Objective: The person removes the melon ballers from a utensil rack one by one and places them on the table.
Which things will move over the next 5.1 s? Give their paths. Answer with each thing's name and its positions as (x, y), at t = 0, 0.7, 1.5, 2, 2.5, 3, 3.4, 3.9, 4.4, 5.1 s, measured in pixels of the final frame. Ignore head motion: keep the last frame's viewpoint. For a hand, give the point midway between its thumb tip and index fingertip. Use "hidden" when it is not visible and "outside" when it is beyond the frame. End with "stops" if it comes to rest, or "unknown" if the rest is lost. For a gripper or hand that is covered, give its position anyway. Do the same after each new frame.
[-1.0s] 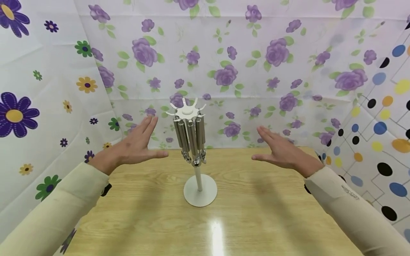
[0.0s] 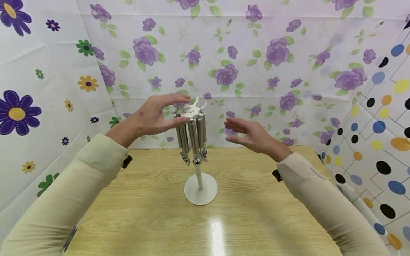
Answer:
large steel scoop: hidden hidden (204, 139) (208, 130) (213, 135) (220, 146) (222, 151) (223, 160) (226, 168) (227, 176)
right hand: (224, 128) (207, 125) (199, 125) (205, 120) (211, 127) (217, 137) (219, 142) (221, 150) (224, 157) (224, 162)

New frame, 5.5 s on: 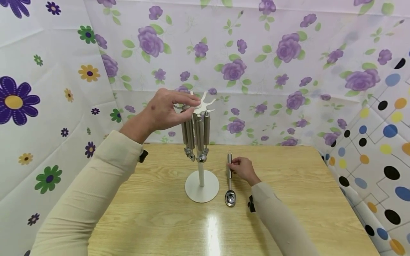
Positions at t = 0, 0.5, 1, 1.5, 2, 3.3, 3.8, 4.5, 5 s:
steel melon baller: hidden hidden hidden hidden hidden (209, 133) (209, 133) (217, 126) (230, 134)
right hand: (226, 163) (225, 168) (224, 169) (225, 169) (228, 155) (214, 124) (205, 121) (214, 120) (226, 128)

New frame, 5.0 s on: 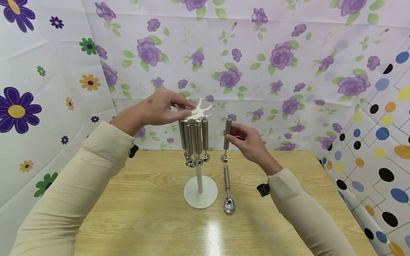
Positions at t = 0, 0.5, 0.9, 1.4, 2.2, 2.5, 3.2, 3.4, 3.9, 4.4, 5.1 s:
steel melon baller: (227, 139) (232, 144) (234, 147) (237, 155) (240, 166) (241, 167) (242, 174) (242, 175) (243, 180) (243, 184) (241, 188)
right hand: (222, 132) (228, 137) (230, 141) (232, 147) (235, 157) (236, 159) (237, 164) (237, 167) (238, 170) (238, 173) (235, 178)

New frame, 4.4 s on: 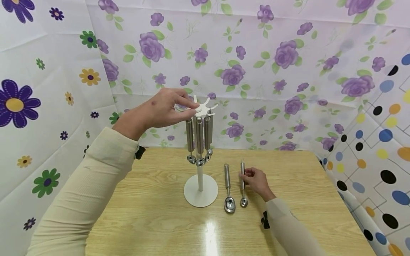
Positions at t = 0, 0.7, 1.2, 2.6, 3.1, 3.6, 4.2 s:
steel melon baller: hidden (210, 136) (210, 136) (210, 136) (211, 135) (212, 135) (223, 132)
right hand: (238, 172) (236, 177) (236, 177) (223, 133) (209, 131) (207, 131) (219, 131)

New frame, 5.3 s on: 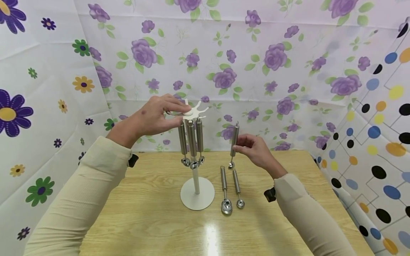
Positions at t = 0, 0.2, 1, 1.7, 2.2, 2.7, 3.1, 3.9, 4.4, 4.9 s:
steel melon baller: (234, 145) (237, 148) (248, 159) (252, 167) (256, 174) (256, 180) (255, 184) (251, 188) stops
right hand: (230, 145) (233, 149) (243, 156) (247, 162) (251, 167) (252, 172) (251, 176) (246, 180) (248, 180) (244, 180)

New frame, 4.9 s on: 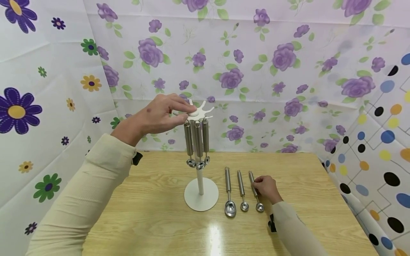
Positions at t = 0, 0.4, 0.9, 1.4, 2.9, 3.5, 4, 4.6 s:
steel melon baller: (206, 140) (206, 140) (206, 140) (206, 140) (217, 136) (229, 143) (239, 148) (251, 157)
right hand: (249, 182) (250, 178) (239, 154) (225, 140) (214, 138) (226, 145) (235, 150) (246, 158)

